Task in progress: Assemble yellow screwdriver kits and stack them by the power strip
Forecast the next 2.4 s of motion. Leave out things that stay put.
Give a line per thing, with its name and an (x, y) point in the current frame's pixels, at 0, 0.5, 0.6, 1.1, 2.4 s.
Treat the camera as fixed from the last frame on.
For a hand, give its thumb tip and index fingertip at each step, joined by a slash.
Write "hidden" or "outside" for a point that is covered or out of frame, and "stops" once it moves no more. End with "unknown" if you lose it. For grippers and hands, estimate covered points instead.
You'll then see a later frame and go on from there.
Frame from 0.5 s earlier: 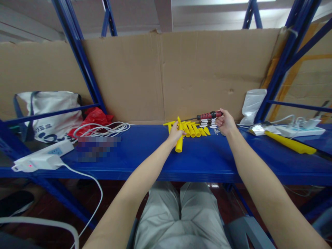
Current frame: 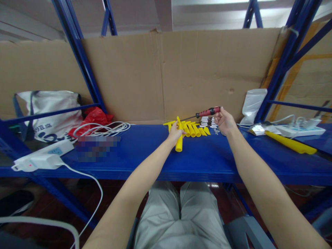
red and black screwdriver: (205, 113) (205, 114) (205, 114) (206, 115) (205, 123)
right hand: (219, 104)/(217, 109) (218, 104)/(221, 112) (218, 104)/(221, 113) (218, 104)/(220, 113) (212, 113)/(216, 116)

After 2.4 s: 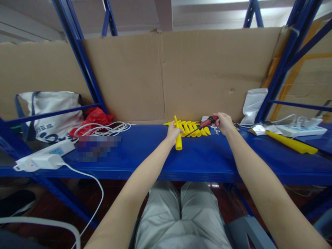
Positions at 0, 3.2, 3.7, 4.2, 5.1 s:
red and black screwdriver: (205, 123) (198, 138) stops
yellow scraper handle: (178, 136) (184, 142) stops
black and white packaging sleeve: hidden hidden (232, 109) (187, 118) (188, 126)
left hand: (183, 131)/(177, 119) (186, 134)/(187, 133) (185, 133)/(186, 132) unknown

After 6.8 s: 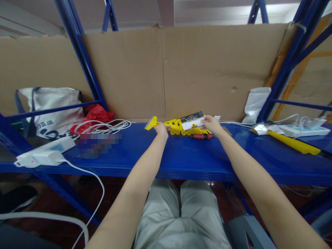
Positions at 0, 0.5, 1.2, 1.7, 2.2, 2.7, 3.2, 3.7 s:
yellow scraper handle: (161, 127) (169, 124) (191, 127) (198, 134) (202, 136) (202, 136) (198, 136) (199, 135)
black and white packaging sleeve: (192, 121) (189, 122) (186, 120) (188, 118) (192, 117) (188, 120) (185, 124) (183, 124)
left hand: (160, 122)/(159, 121) (165, 119)/(167, 119) (177, 117)/(177, 121) (180, 118)/(186, 119) (178, 113)/(184, 117) (185, 123)/(180, 119) (180, 125)/(175, 118) (179, 125)/(174, 119)
right hand: (201, 121)/(201, 121) (196, 119)/(198, 120) (193, 118)/(196, 120) (197, 117)/(197, 118) (200, 115)/(201, 117) (197, 118)/(199, 119) (191, 125)/(194, 122) (190, 132)/(186, 129)

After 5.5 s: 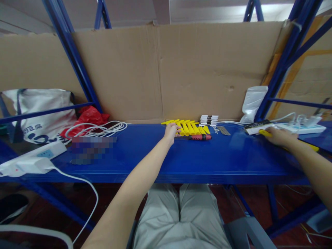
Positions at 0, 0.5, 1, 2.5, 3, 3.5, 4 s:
yellow scraper handle: (272, 136) (272, 136) (272, 135) (279, 139) stops
yellow scraper handle: (169, 125) (169, 125) (170, 125) (188, 117) (196, 124) (195, 127) (178, 134)
left hand: (178, 127)/(176, 122) (180, 127)/(177, 122) (178, 127)/(179, 123) (175, 120)/(180, 115) (186, 128)/(192, 121) (192, 131)/(192, 130) (187, 133)/(187, 129)
right hand: (264, 133)/(263, 131) (265, 133)/(268, 135) (263, 134)/(270, 130) (205, 120)/(203, 120) (212, 119)/(211, 118) (209, 121)/(208, 117) (195, 130)/(193, 127)

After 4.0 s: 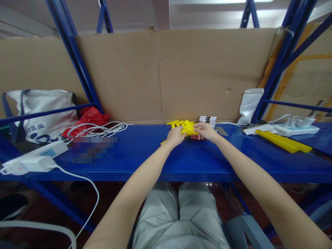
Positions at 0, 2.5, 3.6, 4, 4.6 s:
metal scraper blade: hidden (226, 130) (189, 128) stops
right hand: (194, 130)/(192, 128) (224, 127)/(230, 128) (196, 133)/(197, 134) (192, 134)/(198, 135) (193, 132)/(199, 134)

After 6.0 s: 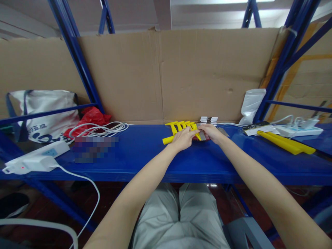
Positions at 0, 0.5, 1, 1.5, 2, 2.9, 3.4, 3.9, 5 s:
small yellow clamp plate: hidden hidden (206, 130) (207, 130) (212, 125) (200, 129) (198, 133) stops
left hand: (193, 135)/(200, 131) (194, 135)/(199, 129) (191, 134)/(195, 129) (191, 134)/(195, 129) (191, 134)/(195, 129) (191, 137)/(192, 126) (192, 137)/(193, 130) (192, 136)/(194, 130) (192, 134)/(193, 133)
right hand: (197, 127)/(200, 129) (199, 124)/(201, 128) (207, 133)/(209, 133) (209, 132)/(210, 134) (217, 120)/(215, 121) (196, 125)/(199, 128) (194, 128)/(198, 131) (195, 127)/(198, 131) (193, 129)/(197, 131)

